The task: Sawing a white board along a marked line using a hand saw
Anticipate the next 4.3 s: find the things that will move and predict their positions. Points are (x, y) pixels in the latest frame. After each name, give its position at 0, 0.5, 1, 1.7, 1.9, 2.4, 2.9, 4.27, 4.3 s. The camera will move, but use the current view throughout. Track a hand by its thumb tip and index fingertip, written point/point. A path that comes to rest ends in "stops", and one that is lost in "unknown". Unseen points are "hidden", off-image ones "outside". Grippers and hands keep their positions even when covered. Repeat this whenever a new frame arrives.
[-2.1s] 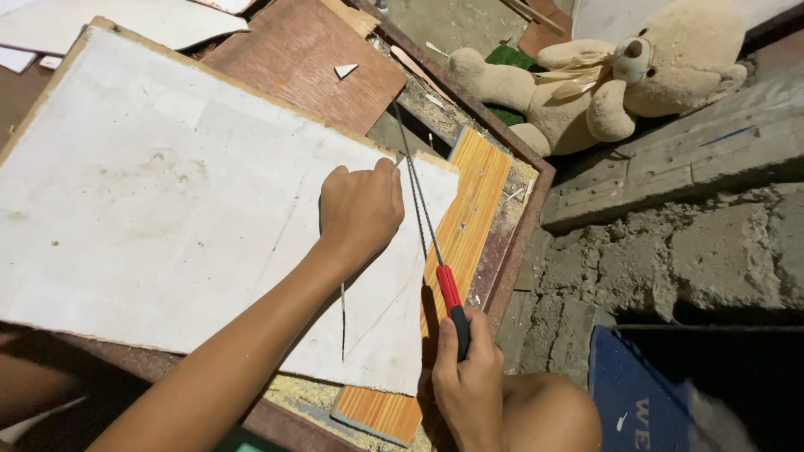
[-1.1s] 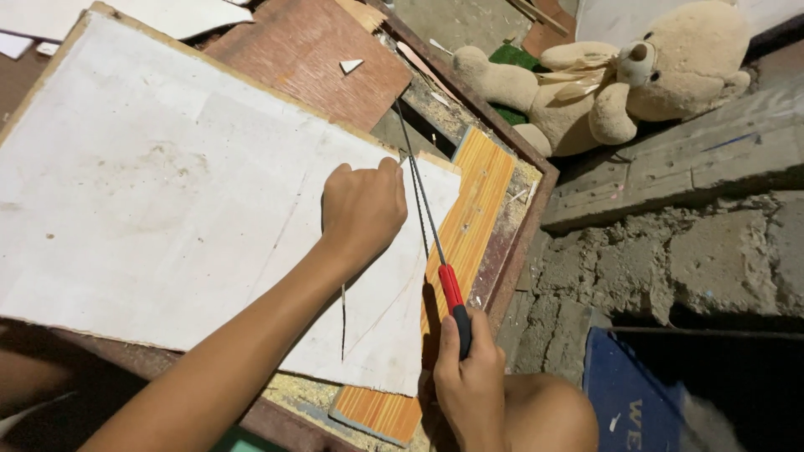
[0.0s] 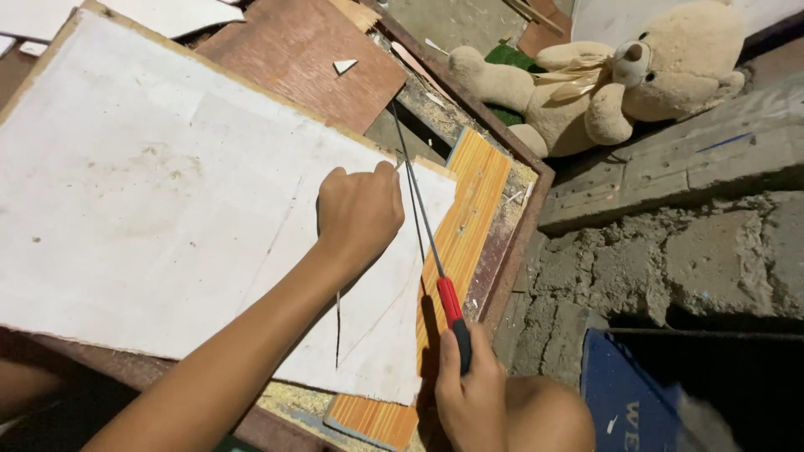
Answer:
hand saw with red and black handle: (445, 281) (453, 312) (450, 296) (459, 336) (441, 284) (436, 260) (440, 259) (432, 245) (430, 249)
right hand: (448, 336)/(448, 355) (458, 365)/(453, 375) (452, 351)/(452, 367) (468, 389)/(458, 396) (444, 337)/(441, 349) (441, 309)/(440, 329) (445, 309)/(445, 333) (439, 310)/(437, 331) (435, 300)/(434, 321)

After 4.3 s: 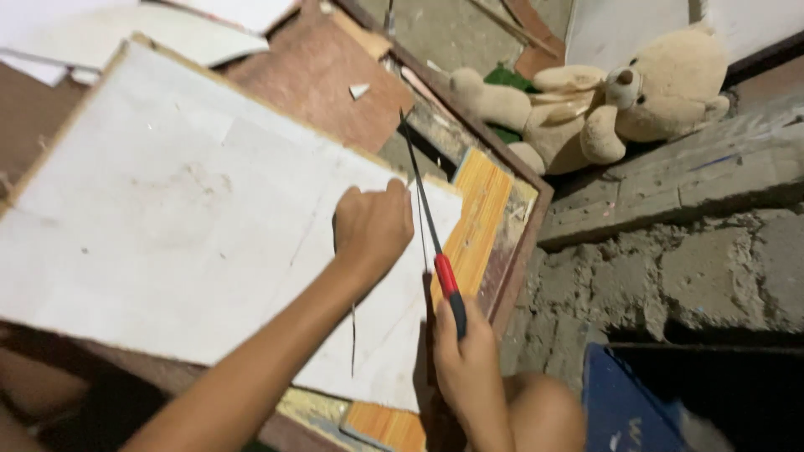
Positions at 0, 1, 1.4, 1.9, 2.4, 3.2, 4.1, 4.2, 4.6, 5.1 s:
hand saw with red and black handle: (441, 257) (456, 302) (446, 253) (446, 269) (459, 310) (445, 279) (457, 319) (444, 275) (449, 303) (454, 294)
right hand: (446, 306)/(444, 326) (462, 358)/(457, 379) (450, 303)/(446, 324) (450, 319)/(450, 345) (460, 367)/(455, 389) (445, 325)/(444, 347) (460, 368)/(446, 368) (445, 319)/(435, 301) (454, 354)/(455, 334) (458, 353)/(461, 382)

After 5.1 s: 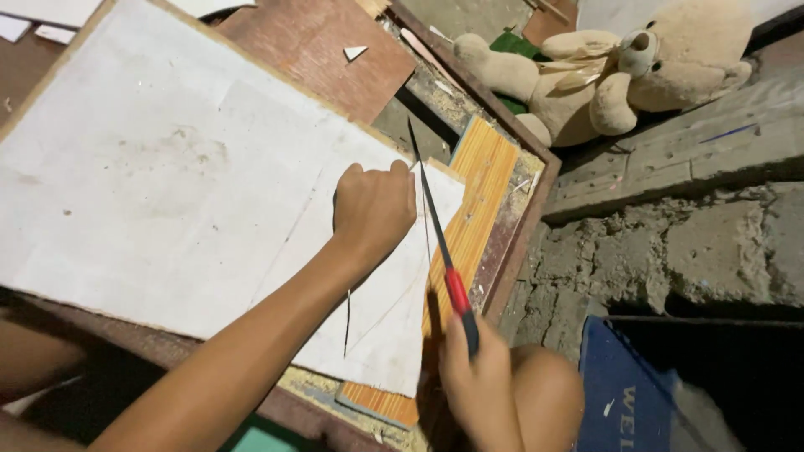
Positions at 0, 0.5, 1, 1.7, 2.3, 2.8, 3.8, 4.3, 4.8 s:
hand saw with red and black handle: (451, 271) (459, 251) (485, 237) (449, 254) (443, 238) (493, 284) (444, 249) (476, 338) (441, 243)
right hand: (455, 331)/(457, 360) (470, 296)/(464, 324) (555, 281)/(487, 296) (461, 311)/(445, 320) (452, 294)/(444, 321) (506, 352)/(493, 380) (452, 298)/(448, 325) (489, 393)/(457, 405) (446, 294)/(441, 321)

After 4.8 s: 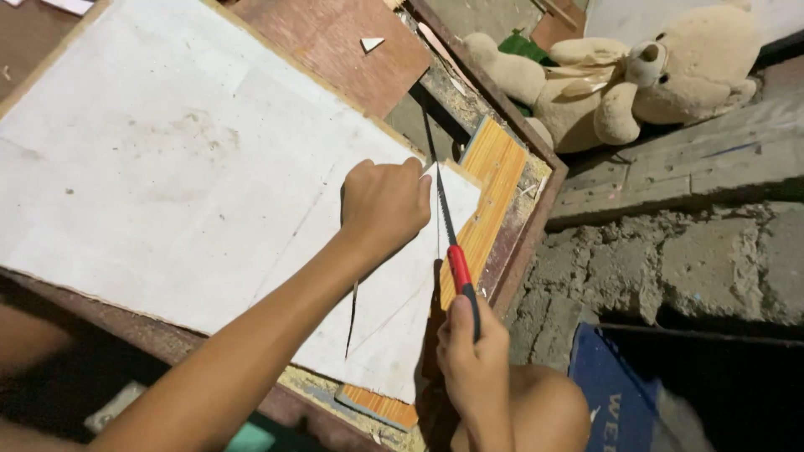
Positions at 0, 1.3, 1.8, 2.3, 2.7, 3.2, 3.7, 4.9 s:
hand saw with red and black handle: (455, 249) (454, 249) (466, 280) (459, 266) (453, 253) (441, 238) (442, 232) hidden
large white board: (231, 181) (229, 183) (233, 179) (229, 188) (225, 189) (210, 190) (197, 189) (197, 196)
left hand: (426, 177)/(410, 187) (427, 178)/(415, 186) (430, 180)/(415, 193) (423, 182)/(408, 191) (425, 184)/(412, 193) (413, 170)/(402, 182) (404, 166)/(389, 176) (389, 167)/(385, 187)
right hand: (458, 301)/(452, 328) (453, 305)/(443, 324) (480, 338)/(458, 359) unknown

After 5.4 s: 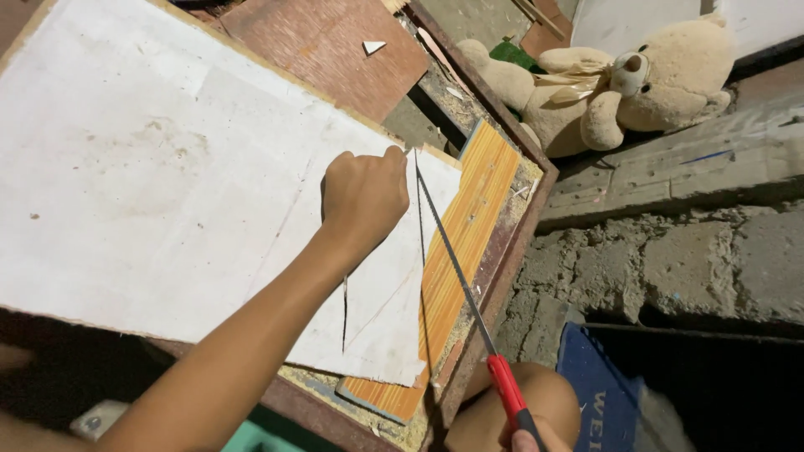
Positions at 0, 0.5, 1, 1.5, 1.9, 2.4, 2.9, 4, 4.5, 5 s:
hand saw with red and black handle: (496, 359) (524, 369) (533, 374) (503, 320) (438, 223) (448, 254) (441, 242) (440, 231) (473, 311) (426, 190)
right hand: (508, 431)/(497, 434) (551, 411)/(544, 417) (546, 318)/(540, 328) (536, 377)/(523, 408) (449, 265)/(454, 301) (458, 314)/(455, 349) (450, 288)/(457, 323) (451, 281)/(450, 310) (498, 382)/(475, 372) (439, 240)/(428, 271)

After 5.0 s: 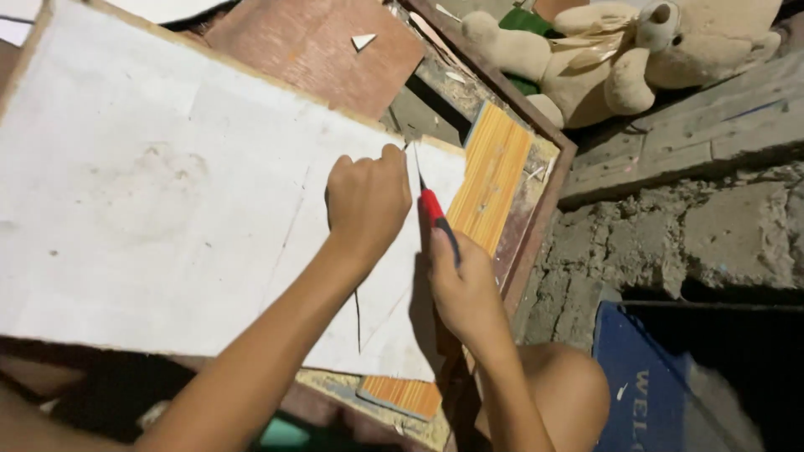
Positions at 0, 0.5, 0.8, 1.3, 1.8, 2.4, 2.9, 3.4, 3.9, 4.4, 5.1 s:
hand saw with red and black handle: (427, 193) (486, 350) (485, 346) (424, 205) (425, 217) (487, 350) (497, 385) (468, 301) (428, 212) (427, 199) (474, 297)
large white board: (215, 207) (217, 213) (218, 211) (216, 213) (213, 214) (217, 211) (222, 222) (214, 232) (208, 228) (204, 222) (210, 216)
left hand: (397, 169)/(390, 185) (389, 181)/(392, 187) (388, 182)/(392, 185) (399, 172)/(391, 190) (388, 186)/(392, 188) (394, 174)/(392, 186) (400, 168)/(392, 186) (404, 169)/(391, 185) (396, 162)/(384, 172) (390, 147)/(377, 162) (384, 156)/(381, 163)
right hand: (445, 243)/(437, 276) (498, 388)/(474, 393) (508, 399)/(474, 410) (436, 241)/(435, 280) (436, 257)/(437, 292) (500, 425)/(480, 437) outside (488, 344)/(490, 385) (444, 243)/(444, 279) (438, 243)/(439, 277) (489, 353)/(474, 383)

